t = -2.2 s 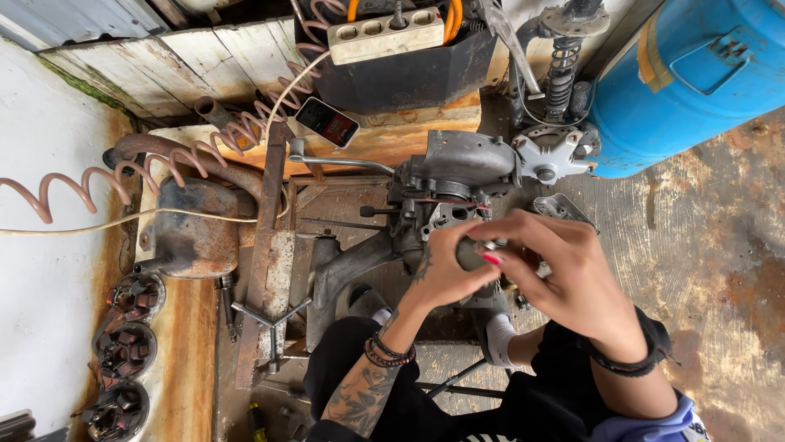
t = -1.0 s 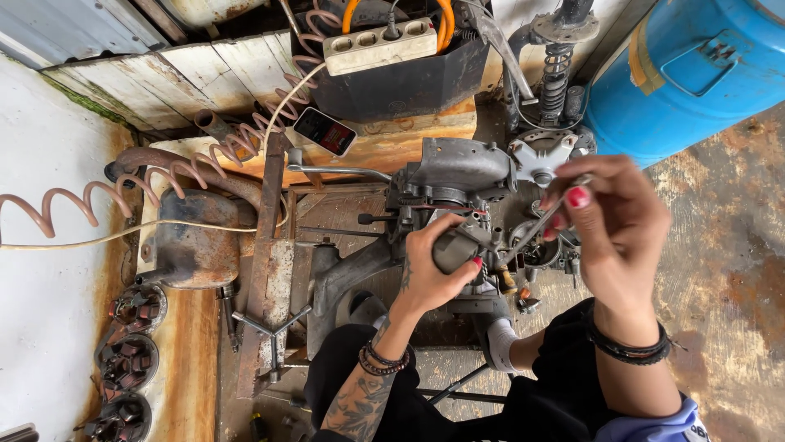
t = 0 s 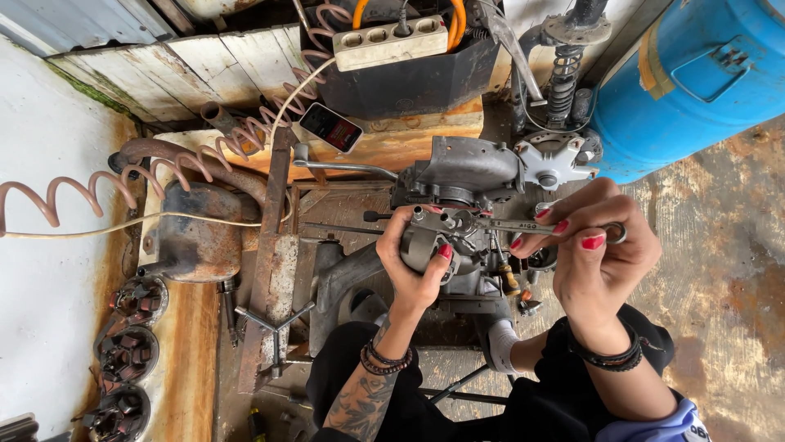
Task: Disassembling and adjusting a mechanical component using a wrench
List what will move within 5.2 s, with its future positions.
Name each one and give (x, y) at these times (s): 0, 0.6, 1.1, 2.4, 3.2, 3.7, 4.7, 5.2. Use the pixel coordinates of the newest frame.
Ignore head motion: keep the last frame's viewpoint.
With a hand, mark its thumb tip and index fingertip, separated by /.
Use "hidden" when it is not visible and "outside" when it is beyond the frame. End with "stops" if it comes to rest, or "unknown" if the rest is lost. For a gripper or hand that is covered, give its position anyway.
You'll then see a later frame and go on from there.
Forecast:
grey metal carburetor: (432, 244) (436, 244) (491, 264) (482, 265) (459, 258) (471, 249) (473, 250) (458, 258)
silver combination wrench: (540, 228) (535, 217) (537, 208) (533, 209) (553, 192) (548, 185) (527, 205) (536, 184)
left hand: (446, 247)/(436, 217) (450, 252)/(445, 222) (507, 278)/(499, 244) (498, 288)/(499, 252) (458, 261)/(453, 218) (490, 264)/(483, 236) (492, 260)/(485, 240) (462, 257)/(462, 222)
right hand: (594, 234)/(568, 230) (585, 208)/(560, 215) (525, 167)/(522, 157) (536, 177)/(536, 145) (580, 180)/(568, 131) (553, 162)/(564, 105) (522, 199)/(507, 182) (570, 159)/(558, 127)

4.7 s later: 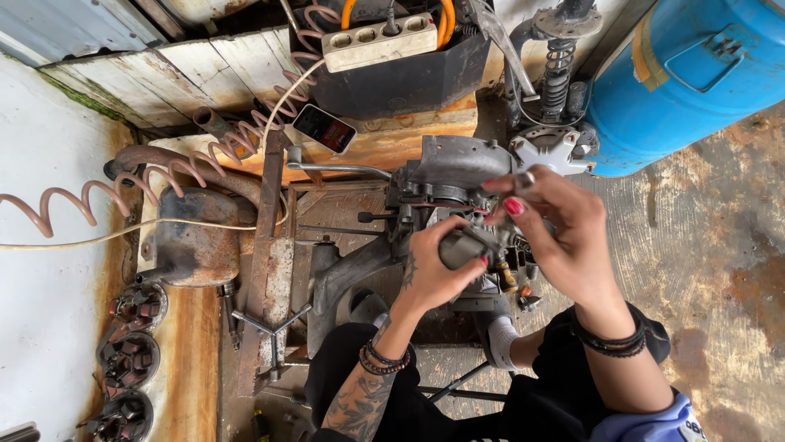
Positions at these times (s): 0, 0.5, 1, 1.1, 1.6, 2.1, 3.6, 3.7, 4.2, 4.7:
grey metal carburetor: (466, 249) (452, 257) (461, 250) (472, 258) (451, 244) (452, 255) (449, 251) (450, 250) (457, 244) (454, 241)
silver combination wrench: (515, 204) (524, 183) (515, 187) (510, 203) (541, 211) (511, 184) (514, 176) (514, 178) (519, 174) (533, 177)
left hand: (485, 259)/(478, 240) (455, 256)/(455, 221) (481, 264)/(476, 240) (488, 274)/(486, 249) (471, 253)/(467, 236) (465, 270)/(467, 241) (463, 256)/(459, 233) (467, 257)/(465, 233) (474, 252)/(469, 229) (469, 249)/(467, 225)
right hand: (510, 198)/(495, 182) (557, 156)/(546, 124) (516, 166)/(527, 113) (509, 172)/(506, 125) (510, 211)/(484, 206) (521, 174)/(518, 131) (526, 164)/(507, 152) (519, 168)/(503, 152) (516, 174)/(513, 144) (523, 186)/(513, 181)

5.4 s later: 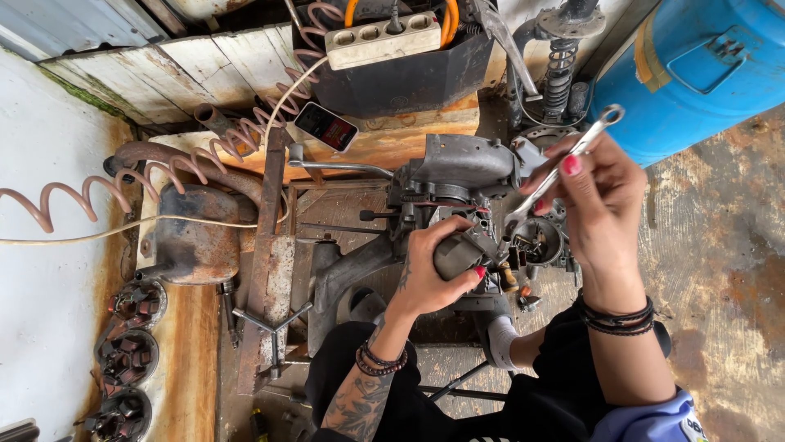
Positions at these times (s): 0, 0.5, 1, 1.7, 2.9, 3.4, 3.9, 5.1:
grey metal carburetor: (464, 252) (445, 235) (446, 238) (449, 242) (451, 248) stops
silver combination wrench: (562, 169) (521, 180) (516, 187) (503, 203) (520, 197) (520, 195) (510, 207) (515, 199)
left hand: (481, 270)/(478, 235) (460, 243)/(456, 220) (463, 247)/(461, 221) (464, 249)/(462, 226) (471, 253)/(469, 230) (470, 254)/(470, 232) (467, 253)/(467, 230) (471, 257)/(473, 236)
right hand: (565, 157)/(552, 155) (484, 209)/(490, 196) (478, 215)/(483, 202) (474, 211)/(465, 212) (477, 231)/(473, 198) (479, 236)/(476, 198) (481, 228)/(467, 225) (484, 241)/(479, 216)

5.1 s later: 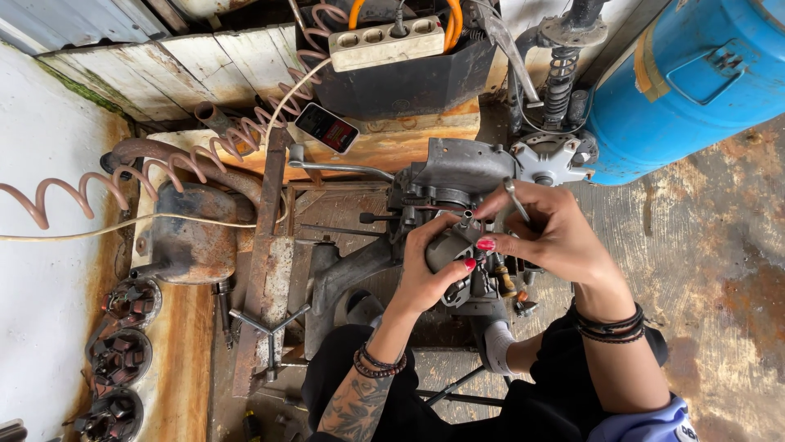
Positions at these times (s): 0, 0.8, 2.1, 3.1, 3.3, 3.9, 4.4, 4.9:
grey metal carburetor: (455, 253) (456, 262) (463, 278) (444, 254) (451, 259) (451, 236) (449, 246) (465, 251)
silver combination wrench: (519, 205) (514, 198) (496, 210) (492, 152) (491, 149) (502, 161) (498, 157) (545, 134)
left hand: (474, 261)/(475, 241) (472, 270)/(470, 243) (487, 268)/(473, 233) (441, 247)/(432, 219) (443, 246)/(436, 220) (462, 233)/(444, 211) (459, 236)/(438, 210) (472, 237)/(449, 212)
right hand: (486, 246)/(482, 221) (480, 242)/(482, 220) (470, 231)/(466, 239) (464, 170)/(449, 189) (457, 167)/(447, 185) (459, 192)/(470, 192) (457, 188)/(460, 182) (491, 143)/(486, 139)

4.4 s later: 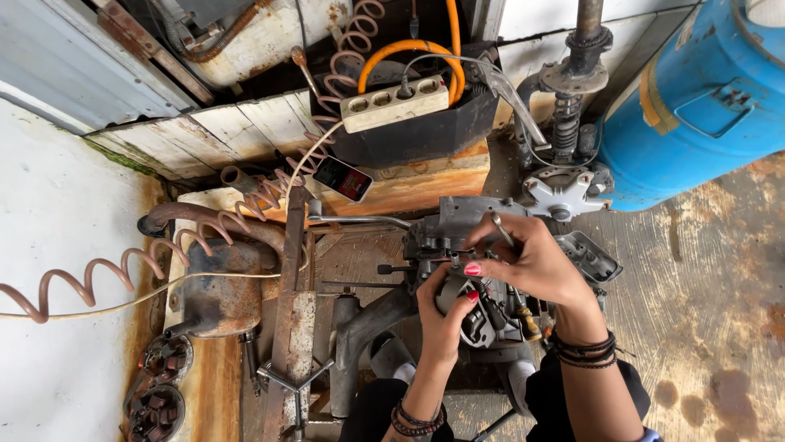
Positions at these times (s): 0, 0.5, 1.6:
grey metal carburetor: (466, 304) (482, 310) (455, 311)
silver combination wrench: (504, 232) (548, 207) (484, 200)
right hand: (468, 264)/(470, 256) (497, 215)/(492, 211) (466, 203)/(471, 197)

